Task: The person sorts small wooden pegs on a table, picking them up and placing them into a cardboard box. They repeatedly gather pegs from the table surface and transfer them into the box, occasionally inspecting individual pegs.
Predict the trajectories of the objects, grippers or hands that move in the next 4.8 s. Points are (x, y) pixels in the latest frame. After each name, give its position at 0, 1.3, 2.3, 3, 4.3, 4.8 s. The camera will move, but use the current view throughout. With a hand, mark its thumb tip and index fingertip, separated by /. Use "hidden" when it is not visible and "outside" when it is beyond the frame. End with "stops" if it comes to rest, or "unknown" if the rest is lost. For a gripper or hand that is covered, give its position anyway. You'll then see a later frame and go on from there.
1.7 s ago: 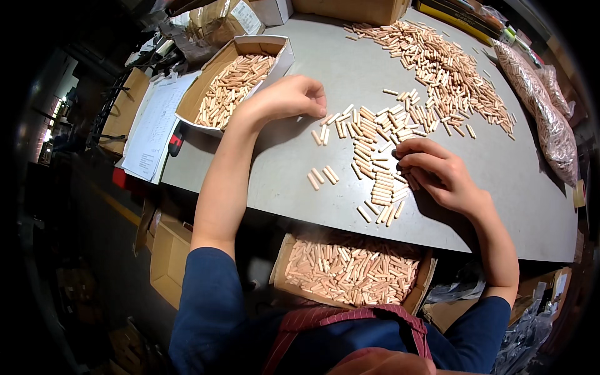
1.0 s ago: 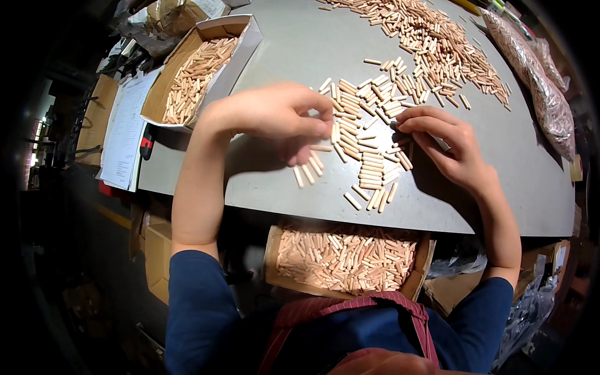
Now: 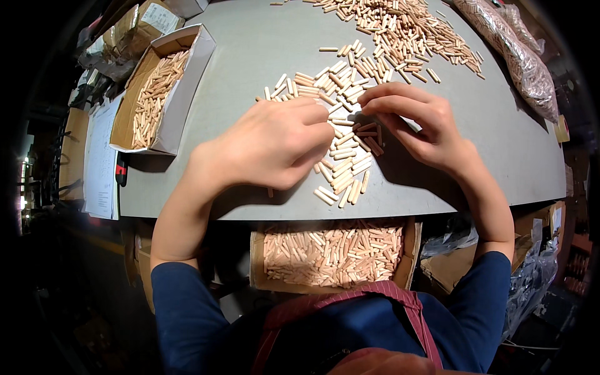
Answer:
small wooden peg: hidden (355, 124) (351, 150) (349, 148) (361, 107) (279, 79)
left hand: (312, 152)/(315, 143) (336, 124)/(340, 115) (339, 149)/(333, 140) (338, 148)/(340, 143) (352, 121)/(353, 109) (267, 46)/(279, 49)
right hand: (388, 121)/(372, 111) (366, 133)/(358, 132) (355, 157)/(373, 157) (365, 156)/(369, 149) (371, 111)/(365, 118) (368, 129)/(360, 125)

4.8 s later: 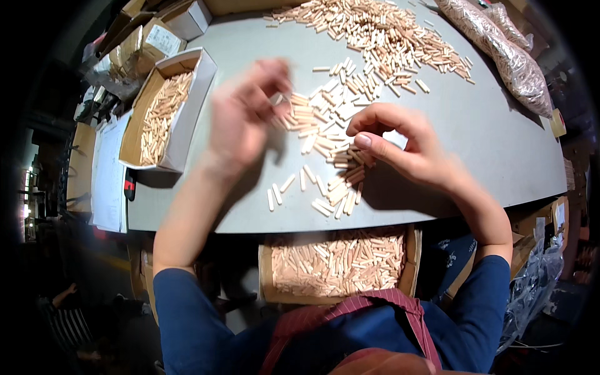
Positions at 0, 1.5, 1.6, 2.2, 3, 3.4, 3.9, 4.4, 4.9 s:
small wooden peg: hidden (343, 133) (346, 131) (358, 122) (372, 111) (364, 123) hidden hidden hidden
bunch of wooden pegs: (339, 183) (339, 183) (339, 183) (339, 183) (339, 183) (339, 183) (339, 183) (336, 193) (332, 197)
left hand: (267, 69)/(278, 72) (344, 143)/(344, 146) (360, 141)/(362, 145) (299, 73)/(298, 67) (310, 92)/(303, 71) (331, 110)/(334, 99) (275, 79)/(268, 64) (333, 118)/(337, 94) (263, 180)/(259, 141)
right hand: (362, 143)/(356, 139) (363, 139)/(362, 125) (382, 137)/(375, 123) (398, 114)/(398, 109) (385, 114)/(382, 106) (382, 128)/(380, 117) (388, 131)/(376, 121) (382, 174)/(358, 166) (393, 172)/(371, 158)

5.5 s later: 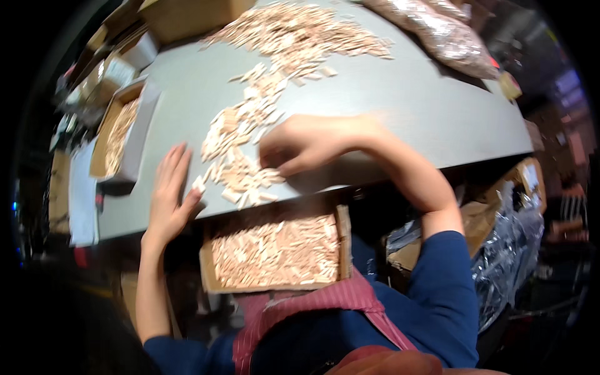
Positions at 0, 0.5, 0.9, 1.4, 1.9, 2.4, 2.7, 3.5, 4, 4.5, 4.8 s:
bunch of wooden pegs: hidden hidden hidden hidden (227, 126) (227, 126) (227, 126) (227, 126) (250, 116) (247, 125) (238, 133)
left hand: (199, 188)/(187, 148) (196, 193)/(179, 154) (198, 191)/(182, 151) (195, 189)/(184, 153) (224, 200)/(196, 146) (201, 190)/(207, 147) (171, 161)/(201, 145) (202, 186)/(235, 192) (223, 95)/(221, 81) (197, 86)/(219, 85) (201, 87)/(216, 88)
right hand: (284, 173)/(270, 163) (259, 173)/(254, 163) (266, 184)/(265, 176) (269, 201)/(271, 195) (269, 136)/(271, 133) (271, 148)/(264, 145) (277, 113)/(271, 109) (277, 106)/(272, 108) (308, 71)/(301, 63) (280, 117)/(268, 95) (275, 193)/(250, 134)

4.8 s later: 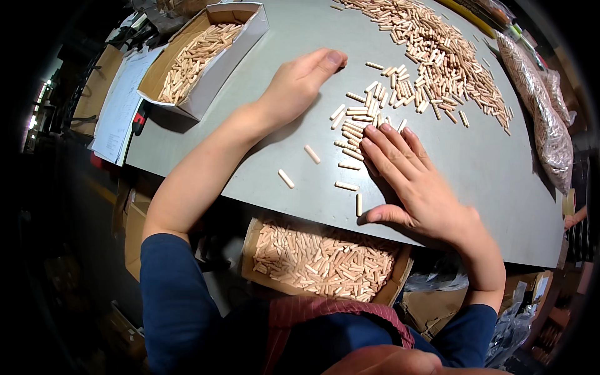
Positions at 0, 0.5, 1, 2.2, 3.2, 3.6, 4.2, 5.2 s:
bunch of wooden pegs: (359, 134) (367, 141) (368, 141) (343, 171) stops
left hand: (336, 55)/(342, 61) (318, 136)/(325, 102) (319, 213)/(331, 177) (280, 141)/(300, 115) (304, 112)/(306, 80) (323, 95)/(319, 68) (320, 107)/(333, 86) (314, 110)/(313, 108)
right hand: (367, 220)/(369, 141) (423, 139)/(418, 118) (398, 188)/(383, 179) (433, 160)/(408, 135) (401, 153)/(393, 133) (357, 175)/(352, 166) (359, 165)/(352, 159) (412, 80)/(415, 76)

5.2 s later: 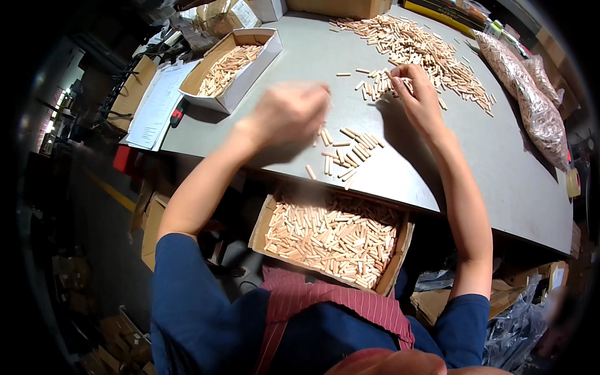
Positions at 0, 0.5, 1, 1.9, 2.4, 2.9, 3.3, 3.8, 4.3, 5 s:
darker wooden peg: (390, 75) (393, 73) (399, 70) (387, 76) (395, 71) (391, 75) (388, 77) (392, 73) (393, 76) (383, 89)
small wooden peg: hidden hidden hidden hidden hidden hidden hidden (356, 131) (355, 121) (345, 90)
left hand: (315, 104)/(314, 102) (315, 89)/(305, 61) (347, 88)/(350, 69) (358, 171)/(375, 134) (354, 106)/(368, 111) (356, 139)/(365, 134) (369, 146)/(375, 142) (359, 125)/(359, 132) (359, 114)/(361, 122) (341, 80)/(350, 85)
right hand: (392, 79)/(394, 75) (396, 77)/(396, 76) (404, 76)/(402, 74) (390, 78)/(385, 79) (398, 72)/(393, 73) (394, 77)/(390, 80) (392, 79)/(389, 81) (395, 74)/(390, 78) (397, 78)/(393, 81) (383, 90)/(382, 92)

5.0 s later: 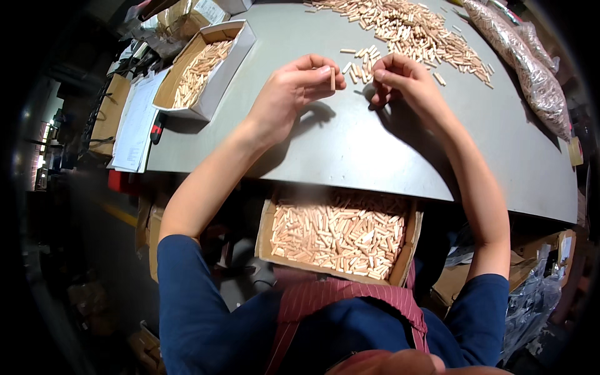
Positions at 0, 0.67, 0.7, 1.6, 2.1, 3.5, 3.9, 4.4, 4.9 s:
small wooden peg: (333, 79) (359, 81) (359, 81) (357, 64) (368, 79) stops
left hand: (326, 69)/(337, 71) (357, 72)/(363, 75) (357, 73)/(363, 75) (357, 58)/(360, 73) (362, 79)/(360, 88) (353, 79)/(351, 78) (350, 67)/(347, 76) (353, 76)/(351, 76) (355, 84)/(350, 78)
right hand: (374, 72)/(373, 74) (362, 93)/(358, 92) (362, 94)/(357, 92) (377, 78)/(372, 72) (372, 82)/(367, 76) (370, 83)/(361, 83) (368, 86)/(359, 81) (372, 80)/(366, 78) (369, 83)/(364, 78)

